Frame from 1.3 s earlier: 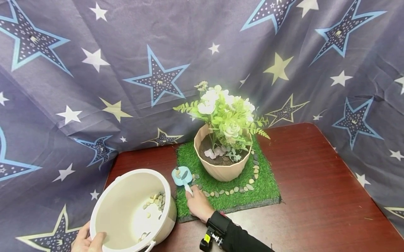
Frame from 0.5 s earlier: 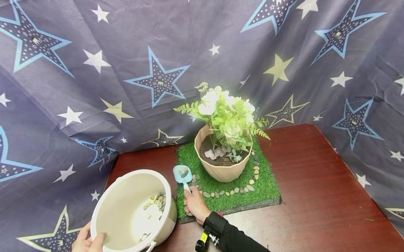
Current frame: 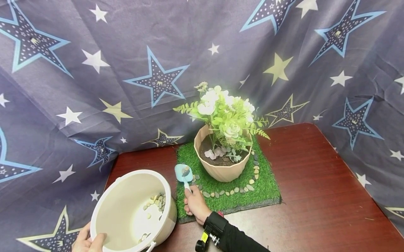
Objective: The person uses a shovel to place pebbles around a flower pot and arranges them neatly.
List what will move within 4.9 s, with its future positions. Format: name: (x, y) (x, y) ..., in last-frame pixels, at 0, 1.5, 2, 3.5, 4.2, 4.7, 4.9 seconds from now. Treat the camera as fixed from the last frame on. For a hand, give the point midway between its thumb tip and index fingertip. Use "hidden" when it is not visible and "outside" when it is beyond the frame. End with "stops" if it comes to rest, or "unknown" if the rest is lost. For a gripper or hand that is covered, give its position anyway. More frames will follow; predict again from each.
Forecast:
scoop of small pebbles: (186, 172) (189, 176) (191, 175) (194, 176) stops

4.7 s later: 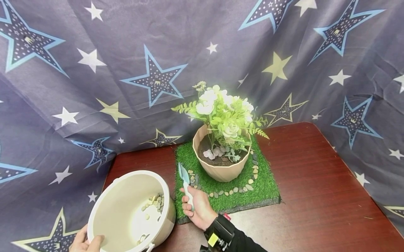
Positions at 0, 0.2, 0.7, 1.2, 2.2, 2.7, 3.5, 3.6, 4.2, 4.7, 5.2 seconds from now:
cream plastic bucket: (131, 213) (131, 212) (141, 216) (147, 217) (159, 219) (156, 217) (154, 216) (152, 216) (131, 212) stops
small light blue shovel with white handle: (186, 182) (177, 177) (151, 209) (157, 209) (162, 235) (171, 218) (173, 208) (173, 205) (190, 187) (184, 181) (183, 179)
scoop of small pebbles: hidden hidden hidden hidden (144, 240) (155, 222) (151, 212) (151, 210) (173, 184) (172, 175) (175, 172)
left hand: (93, 227) (92, 228) (101, 230) unknown
right hand: (176, 186) (170, 187) (157, 208) (163, 207) (171, 233) (175, 220) (178, 210) (179, 208) (193, 195) (182, 190) (179, 190)

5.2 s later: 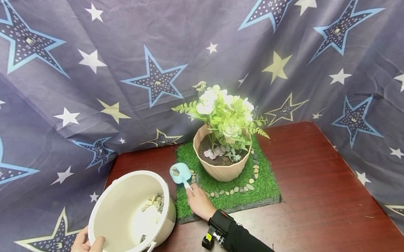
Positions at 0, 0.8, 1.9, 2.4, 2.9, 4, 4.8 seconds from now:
small light blue shovel with white handle: (184, 179) (186, 174) (188, 174) (189, 173) (190, 175) (190, 174) (153, 191)
scoop of small pebbles: (175, 172) (185, 167) (189, 165) stops
right hand: (179, 190) (180, 184) (180, 179) (182, 178) (182, 180) (182, 178) (160, 200)

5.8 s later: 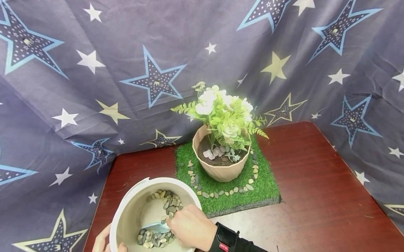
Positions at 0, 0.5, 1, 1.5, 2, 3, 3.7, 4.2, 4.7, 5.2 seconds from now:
cream plastic bucket: (155, 218) (158, 219) (151, 217) (134, 215) (130, 215) (130, 214) (130, 214) (130, 214) (130, 214) (133, 209)
small light blue shovel with white handle: (159, 228) (158, 229) (162, 217) (190, 189) (188, 176) (188, 173) (190, 171) (191, 171) (182, 170) (154, 198)
scoop of small pebbles: hidden (143, 239) (136, 227) (166, 187) (173, 169) (183, 163) (188, 159) (191, 158) stops
left hand: (115, 232) (117, 229) (109, 231) (96, 236) (96, 237) (94, 237) (94, 237) (95, 237) (95, 238) (97, 224)
right hand: (170, 227) (169, 229) (170, 217) (194, 194) (188, 183) (184, 179) (183, 175) (184, 174) (179, 180) (168, 204)

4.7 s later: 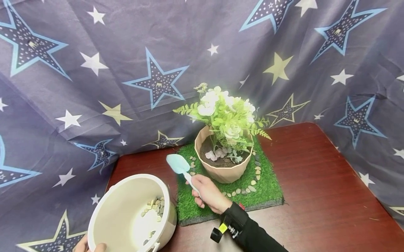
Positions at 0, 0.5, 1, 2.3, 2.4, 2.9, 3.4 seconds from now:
cream plastic bucket: (132, 215) (135, 210) (136, 208) (131, 180) (131, 179) (131, 176) hidden
small light blue shovel with white handle: (184, 172) (156, 199) (167, 197) (301, 137) (298, 140) (293, 149) hidden
left hand: (98, 239) (99, 225) (98, 223) (95, 191) (95, 189) (95, 186) unknown
right hand: (181, 181) (170, 205) (182, 204) (299, 146) (296, 148) (290, 155) unknown

